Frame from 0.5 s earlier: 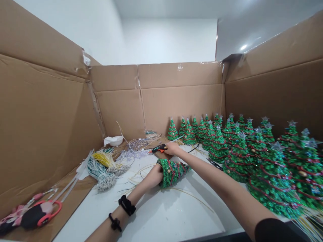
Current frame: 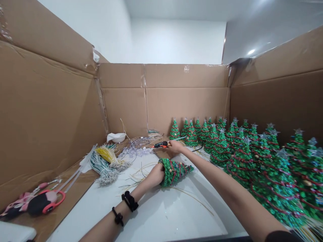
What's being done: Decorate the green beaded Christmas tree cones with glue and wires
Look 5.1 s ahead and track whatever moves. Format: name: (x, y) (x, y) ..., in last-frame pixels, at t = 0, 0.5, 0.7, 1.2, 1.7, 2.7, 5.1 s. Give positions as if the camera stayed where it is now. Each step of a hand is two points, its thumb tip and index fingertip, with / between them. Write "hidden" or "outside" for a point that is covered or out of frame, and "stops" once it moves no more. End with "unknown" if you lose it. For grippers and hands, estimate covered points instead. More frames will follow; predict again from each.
green beaded Christmas tree cone: (174, 172) (174, 173) (175, 173) (175, 174) (171, 172) (166, 171) hidden
black and orange hot glue gun: (164, 145) (161, 149) (161, 140) (170, 119) (180, 139) (181, 153) (166, 149)
left hand: (167, 174)/(173, 168) (168, 174)/(175, 169) (167, 175)/(175, 171) (165, 176)/(174, 173) (163, 175)/(169, 172) (158, 173)/(162, 170) unknown
right hand: (168, 147)/(170, 149) (162, 152)/(169, 150) (163, 142)/(168, 141) (173, 123)/(176, 118) (187, 143)/(185, 135) (188, 155)/(183, 149) (190, 146)/(183, 155)

